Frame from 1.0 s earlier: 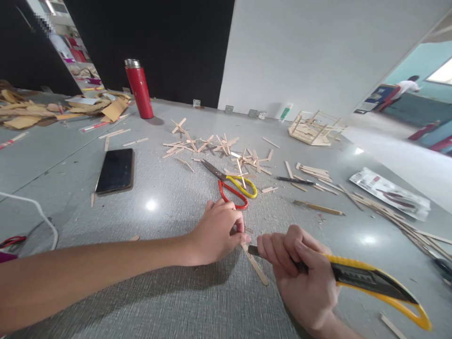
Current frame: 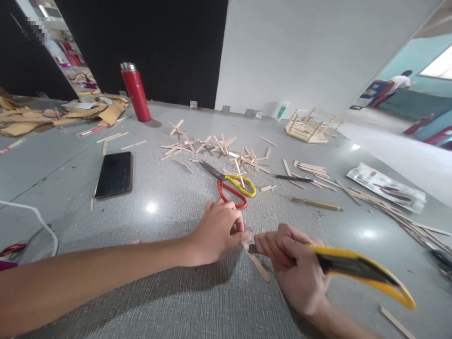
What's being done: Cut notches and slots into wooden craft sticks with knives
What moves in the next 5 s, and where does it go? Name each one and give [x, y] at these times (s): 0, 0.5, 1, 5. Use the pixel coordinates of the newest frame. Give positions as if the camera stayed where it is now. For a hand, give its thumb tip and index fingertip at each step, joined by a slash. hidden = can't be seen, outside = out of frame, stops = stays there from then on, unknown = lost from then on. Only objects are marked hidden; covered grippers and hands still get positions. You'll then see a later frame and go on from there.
yellow and black utility knife: [323, 260] [320, 274] [329, 219] hidden
slotted wooden craft stick: [256, 261] [253, 263] [241, 251] hidden
left hand: [249, 233]/[239, 236] [250, 233]/[239, 236] [243, 221]/[245, 227] unknown
right hand: [275, 236]/[293, 269] [279, 239]/[293, 271] [312, 210]/[318, 224] unknown

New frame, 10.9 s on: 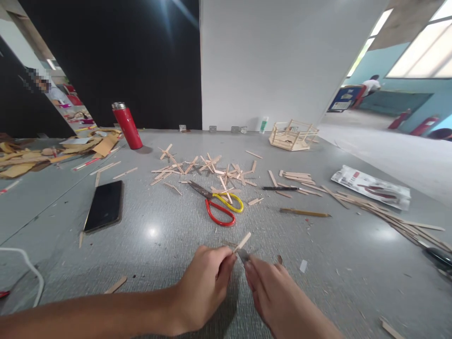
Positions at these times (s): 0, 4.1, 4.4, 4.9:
yellow and black utility knife: hidden [353, 310] [310, 264] [302, 238]
slotted wooden craft stick: [238, 248] [276, 271] [258, 254] [241, 267]
left hand: [236, 254]/[227, 279] [289, 277]/[270, 301] [252, 256]/[248, 276] [237, 271]/[229, 271]
right hand: [243, 267]/[248, 286] [315, 236]/[292, 230] [287, 230]/[287, 235] [321, 214]/[303, 209]

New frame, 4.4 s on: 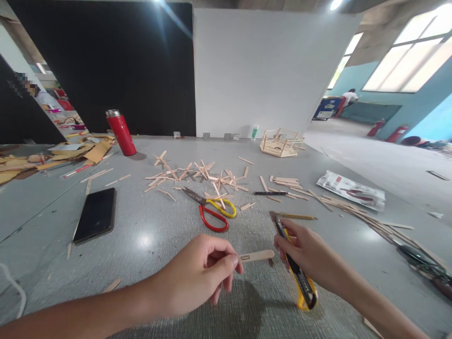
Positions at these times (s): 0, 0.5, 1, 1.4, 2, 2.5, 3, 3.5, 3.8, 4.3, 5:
yellow and black utility knife: [295, 264] [292, 237] stops
slotted wooden craft stick: [249, 257] [233, 271] [230, 256] [234, 247] [236, 259] [230, 278] [231, 273] stops
slim gold craft knife: [295, 217] [292, 212] [286, 211] [291, 196] [325, 230] [264, 264] [260, 241] [259, 239] [257, 238] [251, 242] [267, 242]
left hand: [243, 259]/[239, 279] [230, 275]/[222, 276] [232, 260]/[224, 261] [232, 252]/[226, 255] [229, 261]/[225, 264] [231, 270]/[217, 278] [228, 264]/[216, 273] stops
right hand: [276, 233]/[277, 238] [307, 217]/[291, 212] [284, 216]/[285, 212] [288, 202]/[290, 205] [300, 213]/[285, 225] [246, 262]/[241, 270] [252, 244]/[246, 242] [271, 234]/[255, 216] [263, 232]/[254, 220] [256, 243]/[242, 239] [275, 234]/[259, 227]

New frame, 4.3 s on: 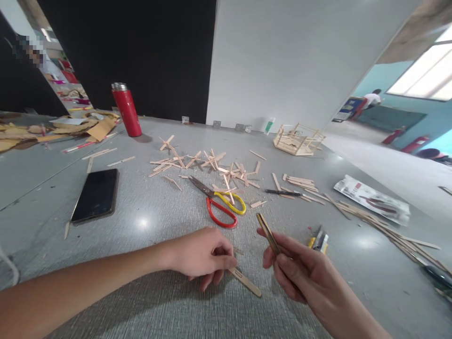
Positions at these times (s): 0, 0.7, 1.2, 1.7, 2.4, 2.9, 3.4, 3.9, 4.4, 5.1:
slim gold craft knife: [277, 251] [303, 257] [314, 275] [297, 310] [290, 308] [291, 310] [292, 307] [291, 306] [293, 299] [296, 297]
left hand: [243, 265]/[226, 273] [240, 264]/[226, 274] [238, 270]/[226, 276] stops
right hand: [274, 250]/[256, 241] [301, 243]/[280, 232] [286, 249]/[268, 258] [245, 273]/[258, 301] [239, 272]/[253, 296] [242, 273]/[254, 298] [239, 271]/[251, 294] [239, 268]/[256, 296] [239, 265]/[250, 294] [244, 264]/[254, 297]

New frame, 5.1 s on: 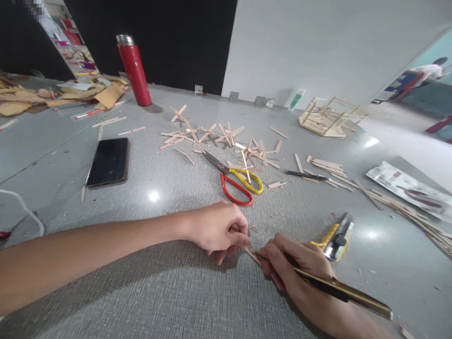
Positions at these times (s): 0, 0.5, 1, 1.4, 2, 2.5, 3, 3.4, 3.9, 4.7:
slim gold craft knife: [321, 282] [320, 285] [316, 279] [328, 269] [314, 279] [311, 281] [316, 279] [317, 280] [315, 283] [312, 275]
left hand: [252, 246]/[237, 249] [252, 246]/[236, 250] [254, 249]/[237, 252] [252, 247]/[236, 251] [253, 247]/[236, 251] [250, 245]/[237, 250] [253, 244]/[237, 250] [253, 246]/[237, 250] [261, 253]/[236, 250] [252, 245]/[237, 250]
right hand: [262, 243]/[270, 275] [259, 244]/[266, 271] [256, 240]/[270, 271] [273, 234]/[274, 270] [256, 242]/[264, 270] [251, 246]/[266, 268] [258, 242]/[270, 273] [259, 242]/[266, 270] [253, 244]/[274, 269] [255, 241]/[265, 268]

